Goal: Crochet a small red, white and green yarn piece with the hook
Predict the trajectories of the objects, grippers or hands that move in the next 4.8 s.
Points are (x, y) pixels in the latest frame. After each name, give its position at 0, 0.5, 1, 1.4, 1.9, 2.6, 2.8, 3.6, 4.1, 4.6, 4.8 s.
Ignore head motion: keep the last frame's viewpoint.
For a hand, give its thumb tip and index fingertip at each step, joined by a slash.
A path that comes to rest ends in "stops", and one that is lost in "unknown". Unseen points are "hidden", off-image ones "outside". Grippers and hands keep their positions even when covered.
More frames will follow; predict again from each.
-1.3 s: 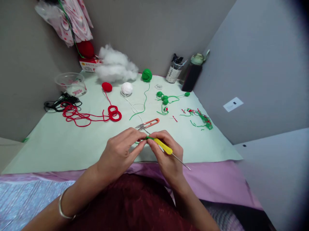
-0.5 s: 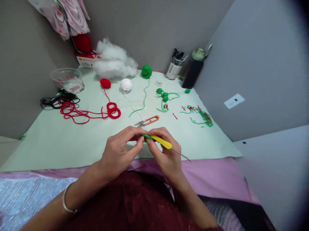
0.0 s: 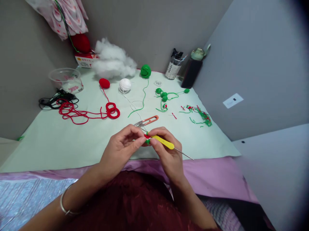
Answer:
yellow-handled crochet hook: (164, 142) (166, 144) (169, 149) (166, 149) (170, 159) (159, 173) (159, 176) (164, 177) (162, 178) (163, 176) (163, 173)
small red, white and green crochet piece: (147, 138) (148, 141) (150, 144) (149, 141) (149, 142) (143, 135) (142, 133) (137, 132) stops
left hand: (147, 137)/(145, 140) (135, 118)/(141, 120) (92, 101)/(123, 116) (151, 139)/(156, 134) (153, 140)/(154, 123) (144, 136)/(144, 120) (140, 135)/(142, 119) (134, 134)/(139, 118) (135, 134)/(138, 120) (135, 136)/(138, 121) (136, 137)/(141, 125)
right hand: (150, 139)/(149, 137) (150, 141)/(154, 140) (152, 144)/(156, 143) (151, 144)/(152, 142) (153, 146)/(148, 137) (151, 159)/(143, 150) (150, 162)/(142, 151) (152, 161)/(143, 152) (151, 163)/(142, 153) (152, 160)/(142, 152) (151, 157)/(141, 150)

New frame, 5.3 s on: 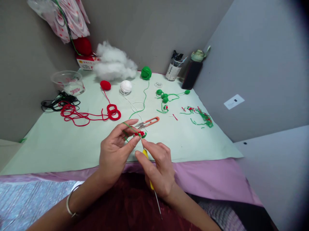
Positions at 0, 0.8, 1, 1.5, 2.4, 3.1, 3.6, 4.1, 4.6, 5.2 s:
yellow-handled crochet hook: (149, 170) (168, 161) (157, 170) (169, 170) (173, 169) (186, 150) (186, 157) (187, 150) (189, 153) (189, 156)
small red, white and green crochet piece: (141, 135) (146, 139) (146, 139) (146, 140) (148, 143) (144, 140) (150, 144) (147, 142) (150, 145) (149, 144)
left hand: (141, 135)/(138, 122) (146, 139)/(146, 125) (148, 138)/(149, 126) (149, 140)/(147, 123) (151, 140)/(152, 127) (147, 141)/(150, 128) (151, 140)/(153, 128) (151, 143)/(152, 131) (152, 142)/(154, 131) (153, 143)/(153, 128)
right hand: (147, 162)/(135, 155) (151, 147)/(146, 142) (148, 152)/(140, 145) (153, 151)/(146, 145) (155, 153)/(148, 148) (168, 145)/(163, 143) (165, 150)/(159, 148) (169, 145)/(164, 144) (170, 148)/(164, 147) (169, 149)/(163, 148)

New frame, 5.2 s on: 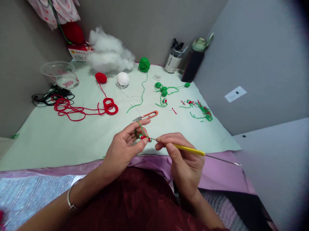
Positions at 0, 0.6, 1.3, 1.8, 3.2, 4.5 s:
yellow-handled crochet hook: (187, 150) (186, 140) (187, 141) (189, 149) (185, 149) (168, 145)
small red, white and green crochet piece: (146, 139) (145, 139) (150, 143) (149, 142) stops
left hand: (150, 138)/(150, 122) (149, 140)/(150, 125) (152, 139)/(151, 133) (152, 138)/(147, 136) (150, 137)/(146, 135) (152, 138)/(144, 118)
right hand: (167, 143)/(161, 142) (172, 138)/(166, 138) (169, 137)/(163, 136) (168, 142)/(162, 140) (165, 141)/(159, 139) (150, 140)/(151, 138)

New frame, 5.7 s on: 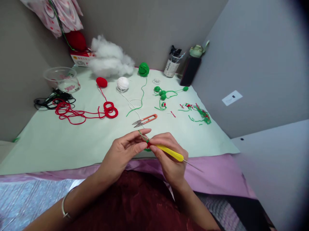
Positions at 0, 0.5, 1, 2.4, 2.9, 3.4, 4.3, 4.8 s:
yellow-handled crochet hook: (169, 152) (171, 149) (181, 153) (167, 154) (155, 166) (181, 140) (181, 142) (167, 158)
small red, white and green crochet piece: (148, 146) (146, 143) (144, 144) (146, 146) (143, 146) (140, 146) (139, 148) (143, 150)
left hand: (149, 141)/(151, 130) (149, 141)/(146, 122) (146, 139)/(147, 126) (150, 137)/(152, 128) (151, 139)/(149, 125) (147, 140)/(151, 131) (147, 138)/(149, 131) (150, 139)/(151, 128)
right hand: (150, 145)/(148, 142) (153, 145)/(147, 138) (163, 145)/(157, 141) (153, 144)/(148, 137) (148, 147)/(141, 139) (167, 138)/(162, 139) (168, 137)/(161, 138) (151, 146)/(146, 138)

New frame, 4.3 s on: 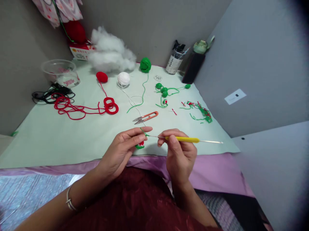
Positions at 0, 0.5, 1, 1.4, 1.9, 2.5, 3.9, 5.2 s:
yellow-handled crochet hook: (184, 139) (170, 155) (182, 134) (186, 136) (164, 134) (162, 131) (156, 130) (156, 127)
small red, white and green crochet piece: (141, 144) (144, 146) (140, 146) (140, 145) (141, 147) (140, 148) (143, 134) (138, 133)
left hand: (149, 135)/(151, 128) (152, 136)/(153, 124) (149, 136)/(151, 129) (149, 135)/(149, 127) (151, 136)/(150, 131) (150, 138)/(150, 132) (147, 135)/(139, 129) (136, 129)/(138, 131)
right hand: (170, 134)/(163, 135) (153, 143)/(149, 135) (171, 133)/(164, 136) (172, 130)/(164, 129) (148, 137)/(146, 135) (148, 135)/(149, 139) (145, 133)/(147, 139) (144, 129)/(145, 136)

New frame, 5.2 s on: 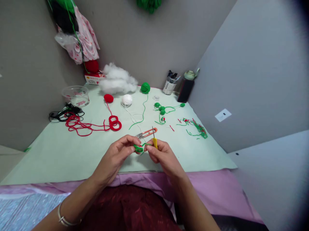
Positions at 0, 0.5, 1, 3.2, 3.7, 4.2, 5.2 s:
yellow-handled crochet hook: (155, 143) (159, 139) (151, 137) (162, 95) (160, 94) (141, 107) hidden
small red, white and green crochet piece: (140, 149) (137, 151) (131, 155) hidden hidden hidden hidden
small metal ring: hidden hidden hidden hidden hidden (133, 112) (140, 115)
left hand: (138, 145)/(140, 147) (141, 151)/(137, 147) (138, 146)/(136, 152) unknown
right hand: (145, 145)/(146, 152) (152, 139)/(149, 151) (143, 139)/(143, 151) (161, 96)/(159, 97) (161, 95)/(159, 95) (133, 107)/(134, 113) (140, 115)/(139, 111)

